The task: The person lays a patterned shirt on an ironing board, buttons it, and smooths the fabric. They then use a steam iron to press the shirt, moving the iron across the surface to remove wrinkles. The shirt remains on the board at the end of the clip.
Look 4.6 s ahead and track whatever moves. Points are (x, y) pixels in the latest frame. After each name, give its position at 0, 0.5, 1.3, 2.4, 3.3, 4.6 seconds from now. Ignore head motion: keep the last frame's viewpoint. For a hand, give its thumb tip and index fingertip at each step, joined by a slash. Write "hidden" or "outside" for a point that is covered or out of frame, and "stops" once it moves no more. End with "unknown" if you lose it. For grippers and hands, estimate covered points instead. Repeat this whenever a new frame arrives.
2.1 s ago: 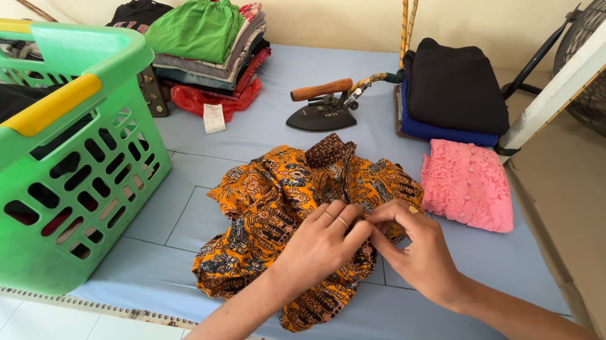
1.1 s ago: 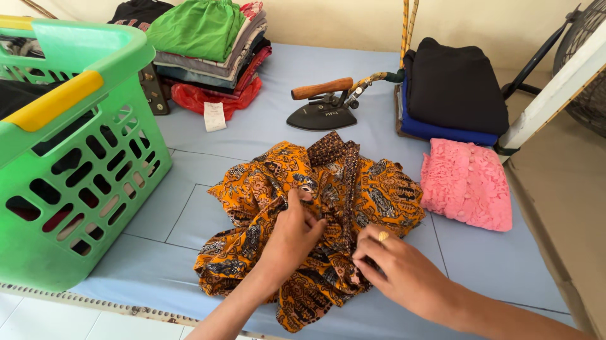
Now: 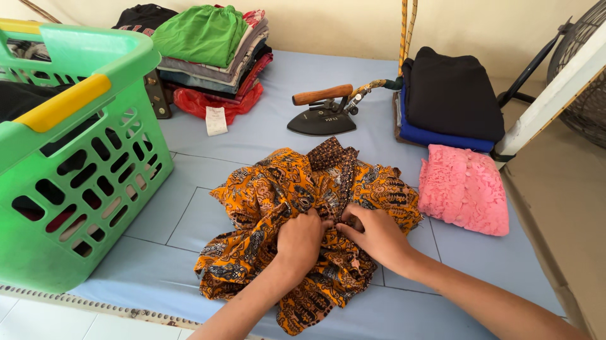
left hand: (331, 225)/(310, 226) (331, 212)/(320, 207) (359, 237)/(352, 231) (367, 249)/(359, 245) (369, 244)/(356, 241) (370, 248)/(369, 229)
right hand: (339, 229)/(347, 225) (360, 211)/(360, 203) (382, 241)/(376, 224) (383, 256)/(373, 250) (389, 239)/(386, 231) (385, 254)/(382, 238)

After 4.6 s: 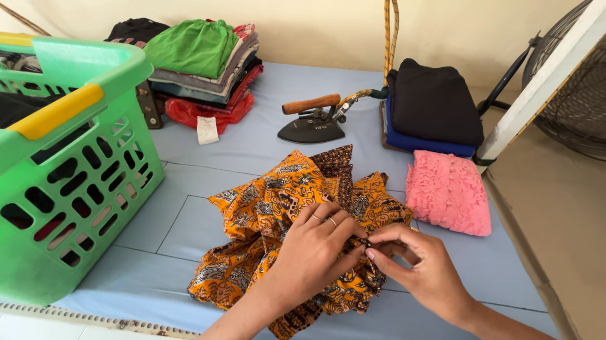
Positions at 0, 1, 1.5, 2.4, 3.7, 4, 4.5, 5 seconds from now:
orange patterned batik shirt: (299, 234) (300, 235) (301, 234) (301, 238) (303, 244) (285, 240) (293, 242) (290, 242)
left hand: (360, 251)/(358, 231) (368, 243)/(367, 233) (367, 244)/(369, 235) (368, 248)/(368, 240) (259, 221)/(256, 218) (169, 270)/(152, 264) (277, 267)/(280, 243) (275, 259)/(270, 244)
right hand: (374, 256)/(372, 241) (374, 250)/(381, 238) (377, 255)/(377, 239) (379, 248)/(387, 240) (342, 226)/(352, 227) (368, 210)/(370, 210) (368, 238)/(367, 217) (372, 244)/(367, 225)

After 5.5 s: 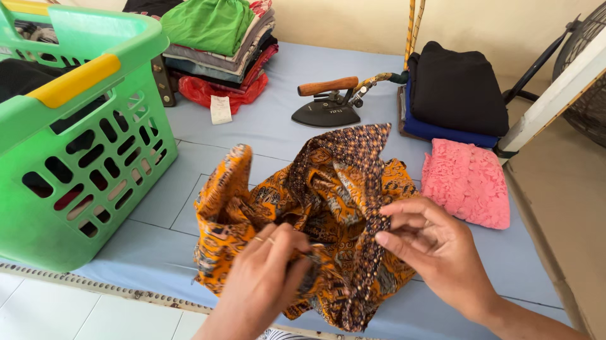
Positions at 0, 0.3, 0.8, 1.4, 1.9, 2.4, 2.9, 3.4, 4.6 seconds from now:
left hand: (311, 258)/(300, 247) (330, 281)/(332, 262) (357, 276)/(359, 261) (363, 263)/(369, 252) (361, 267)/(365, 255) (363, 268)/(369, 244) (354, 268)/(377, 237) (359, 279)/(378, 248) (370, 255)/(373, 239)
right hand: (384, 239)/(384, 214) (384, 262)/(382, 230) (387, 271)/(385, 248) (386, 264)/(387, 249) (386, 265)/(387, 252) (386, 265)/(384, 253) (391, 258)/(388, 244) (391, 253)/(403, 248) (382, 264)/(385, 246)

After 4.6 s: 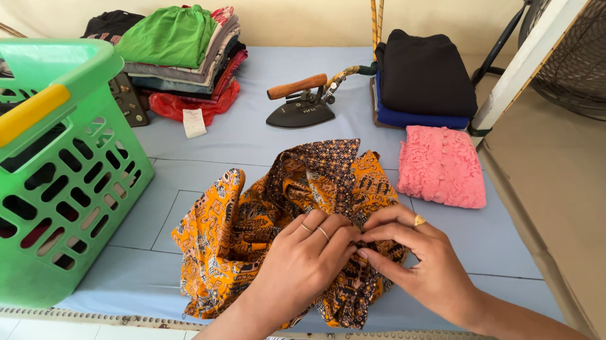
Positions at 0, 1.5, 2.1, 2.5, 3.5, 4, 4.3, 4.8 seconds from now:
orange patterned batik shirt: (289, 234) (291, 236) (298, 245) (299, 244) (311, 191) (312, 236) stops
left hand: (351, 251)/(352, 235) (353, 277)/(359, 260) (294, 284)/(283, 275) (292, 273)/(289, 254) (241, 193)/(233, 187) (303, 255)/(288, 255) (318, 272)/(312, 237) (327, 250)/(321, 242)
right hand: (366, 257)/(367, 240) (371, 261)/(383, 254) (367, 251)/(372, 250) (339, 224)/(348, 231) (463, 113)/(470, 106) (379, 234)/(376, 219) (381, 210)/(377, 204) (373, 233)/(369, 234)

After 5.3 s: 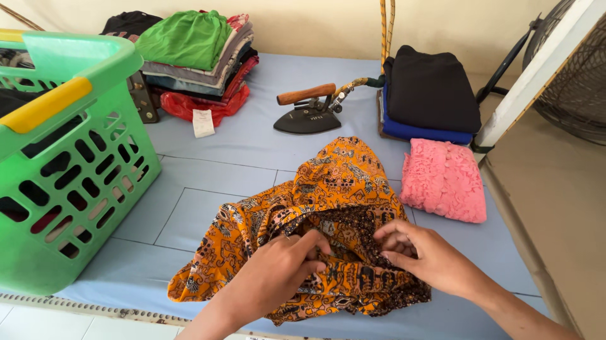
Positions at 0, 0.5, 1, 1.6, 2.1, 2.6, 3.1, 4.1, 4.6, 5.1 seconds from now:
left hand: (324, 265)/(322, 250) (323, 268)/(328, 254) (344, 289)/(330, 269) (364, 292)/(355, 282) (365, 285)/(358, 280) (361, 282)/(357, 281) (366, 278)/(363, 276) (368, 275)/(363, 275) (365, 273)/(374, 252) (361, 273)/(367, 258)
right hand: (383, 256)/(376, 240) (385, 260)/(385, 250) (382, 257)/(381, 252) (387, 248)/(378, 242) (382, 253)/(376, 250) (375, 254)/(375, 252) (389, 256)/(385, 252) (380, 283)/(378, 268) (380, 281)/(382, 262) (382, 275)/(386, 258)

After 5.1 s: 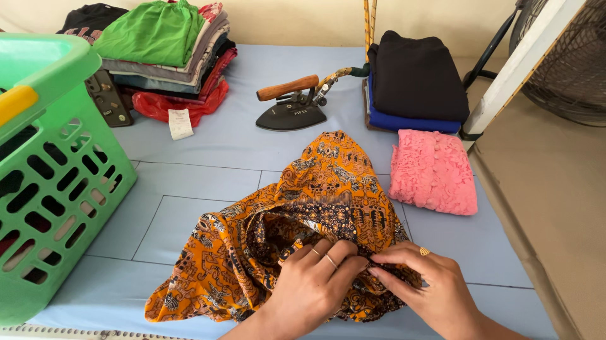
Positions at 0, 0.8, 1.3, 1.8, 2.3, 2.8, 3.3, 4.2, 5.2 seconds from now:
left hand: (353, 276)/(359, 260) (344, 285)/(360, 256) (357, 281)/(364, 263) (357, 286)/(361, 262) (312, 273)/(301, 271) (336, 275)/(327, 237) (336, 261)/(327, 254) (342, 246)/(337, 245) (336, 243)/(339, 226)
right hand: (376, 274)/(378, 257) (374, 271)/(378, 261) (378, 268)/(382, 259) (374, 272)/(380, 269) (375, 273)/(379, 259) (359, 273)/(356, 260) (355, 246)/(352, 235) (348, 256)/(350, 235) (353, 249)/(353, 232)

